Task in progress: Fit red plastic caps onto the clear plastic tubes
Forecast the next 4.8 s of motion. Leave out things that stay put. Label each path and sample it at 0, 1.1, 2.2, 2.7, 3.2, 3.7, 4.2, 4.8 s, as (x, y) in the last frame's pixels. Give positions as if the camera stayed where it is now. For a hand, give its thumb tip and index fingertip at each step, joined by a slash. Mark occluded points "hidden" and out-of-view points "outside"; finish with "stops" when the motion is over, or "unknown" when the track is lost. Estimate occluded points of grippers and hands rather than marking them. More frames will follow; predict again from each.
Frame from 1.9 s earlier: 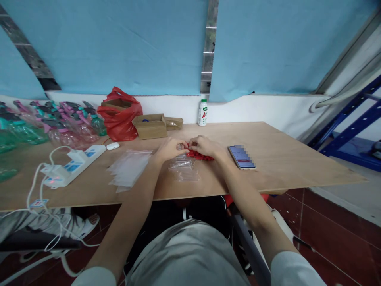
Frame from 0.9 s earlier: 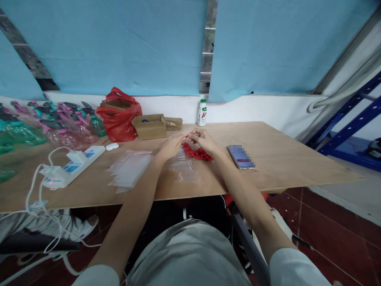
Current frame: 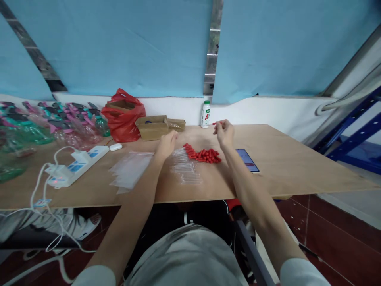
clear plastic tube: (177, 135) (185, 137) (184, 140) stops
red plastic cap: (214, 124) (194, 135) (189, 140) stops
left hand: (176, 133)/(177, 140) (187, 135)/(185, 132) (179, 126)/(180, 146) (184, 128)/(181, 145) (184, 129)/(186, 139) (182, 128)/(183, 144) stops
right hand: (219, 116)/(219, 122) (193, 136)/(194, 135) (191, 144)/(189, 145) (189, 144)/(189, 146) (193, 141)/(187, 141) (191, 144)/(189, 143) (190, 144)/(188, 145) (189, 142)/(186, 141)

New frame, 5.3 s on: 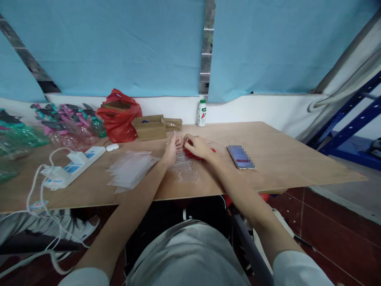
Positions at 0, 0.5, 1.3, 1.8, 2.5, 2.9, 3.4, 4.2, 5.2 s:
clear plastic tube: (179, 140) (180, 140) (177, 140) (179, 140) (181, 140) (177, 142) (175, 140) (172, 134) hidden
left hand: (176, 127)/(176, 145) (178, 128)/(176, 145) (173, 127)/(177, 138) (179, 129)/(180, 144) (181, 133)/(179, 146) (171, 127)/(177, 140) (164, 123)/(172, 140) (156, 124)/(165, 138) (189, 147)/(188, 146)
right hand: (186, 143)/(184, 144) (186, 144)/(185, 146) (182, 142)/(180, 142) (185, 144)/(183, 146) (187, 143)/(184, 147) (181, 143)/(179, 146) (182, 133)/(184, 143) (200, 120)/(199, 129) (201, 145)/(201, 148)

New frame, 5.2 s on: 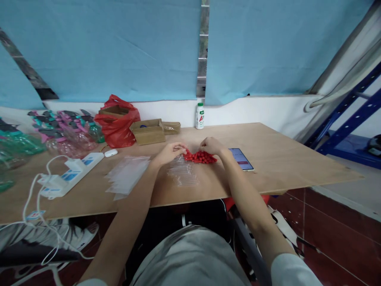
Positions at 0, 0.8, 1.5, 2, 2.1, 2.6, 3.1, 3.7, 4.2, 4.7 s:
clear plastic tube: hidden (181, 161) (181, 145) (181, 145) (182, 145) (183, 143) (177, 145) hidden hidden hidden
red plastic cap: hidden (192, 151) (187, 143) (187, 142) (186, 143) (187, 141) (222, 124) hidden hidden hidden
left hand: (188, 151)/(187, 149) (184, 165)/(183, 163) (183, 147)/(183, 151) (183, 147)/(184, 153) (184, 147)/(184, 153) (186, 144)/(186, 151) (179, 144)/(178, 152) (189, 159)/(187, 159) (185, 155)/(184, 156) (185, 159)/(185, 159)
right hand: (200, 148)/(200, 151) (189, 159)/(189, 157) (189, 144)/(186, 143) (185, 143)/(186, 146) (186, 142)/(187, 145) (189, 138)/(188, 141) (220, 123)/(217, 125) (197, 145)/(200, 149) (193, 151)/(195, 151) (196, 157)/(194, 155)

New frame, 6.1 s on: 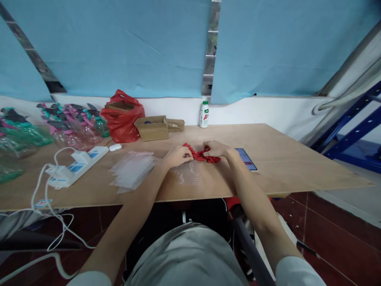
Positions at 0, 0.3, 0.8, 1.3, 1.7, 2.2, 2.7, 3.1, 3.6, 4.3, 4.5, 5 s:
clear plastic tube: hidden hidden (187, 157) (187, 152) (187, 143) (188, 141) (188, 141) (189, 140) (179, 140) (184, 141) stops
red plastic cap: hidden hidden hidden (203, 147) (200, 137) (194, 139) (193, 140) (193, 138) (208, 124) (190, 140) stops
left hand: (193, 158)/(192, 159) (193, 158)/(192, 159) (192, 156)/(192, 158) (190, 152)/(191, 152) (189, 146)/(192, 142) (188, 144)/(190, 145) (190, 142)/(192, 147) (192, 139)/(192, 147) (179, 139)/(181, 145) (186, 142)/(188, 144) stops
right hand: (205, 155)/(203, 152) (202, 156)/(205, 153) (203, 157)/(200, 152) (202, 151)/(200, 150) (202, 135)/(200, 135) (190, 142)/(190, 142) (191, 137)/(195, 139) (192, 135)/(194, 137) (211, 121)/(212, 124) (190, 144)/(188, 141) stops

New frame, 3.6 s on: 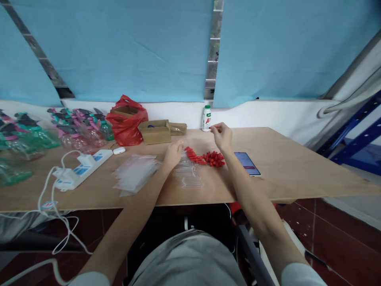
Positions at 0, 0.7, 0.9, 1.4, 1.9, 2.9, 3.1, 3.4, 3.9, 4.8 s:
clear plastic tube: (182, 144) (187, 145) (188, 145) (189, 145) (188, 145) (189, 146) (187, 145) (188, 146) stops
red plastic cap: (211, 128) (193, 144) (193, 144) stops
left hand: (182, 143)/(184, 149) (189, 146)/(191, 148) (190, 147)/(191, 150) (191, 147)/(193, 149) (189, 149)/(191, 148) (190, 147)/(191, 150) (188, 146)/(189, 151) (190, 148)/(191, 150) (191, 148)/(192, 152) (191, 150)/(192, 155)
right hand: (214, 125)/(215, 128) (193, 148)/(191, 145) (192, 148)/(191, 147) (194, 147)/(191, 147) (192, 150)/(191, 148) (193, 149)/(192, 150) (193, 150)/(191, 149) stops

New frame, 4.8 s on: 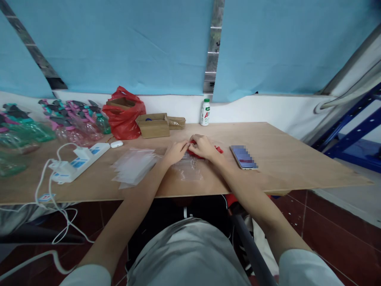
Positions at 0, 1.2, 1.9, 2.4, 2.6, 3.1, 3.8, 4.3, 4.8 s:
red plastic cap: (192, 141) (218, 121) hidden hidden hidden hidden hidden hidden hidden
clear plastic tube: hidden hidden hidden (188, 155) (188, 152) (188, 144) stops
red plastic cap: hidden hidden hidden hidden (203, 147) (195, 141) stops
left hand: (189, 144)/(190, 148) (185, 139)/(184, 147) (194, 159)/(191, 158) (193, 154)/(190, 156) (192, 152)/(190, 153) (190, 146)/(192, 145) (189, 144)/(190, 148) (188, 142)/(189, 148) (189, 145)/(189, 145)
right hand: (190, 145)/(190, 144) (218, 121)/(216, 122) (203, 147)/(205, 148) (204, 157)/(205, 155) (204, 154)/(204, 152) (197, 146)/(192, 142) (192, 144)/(190, 145) stops

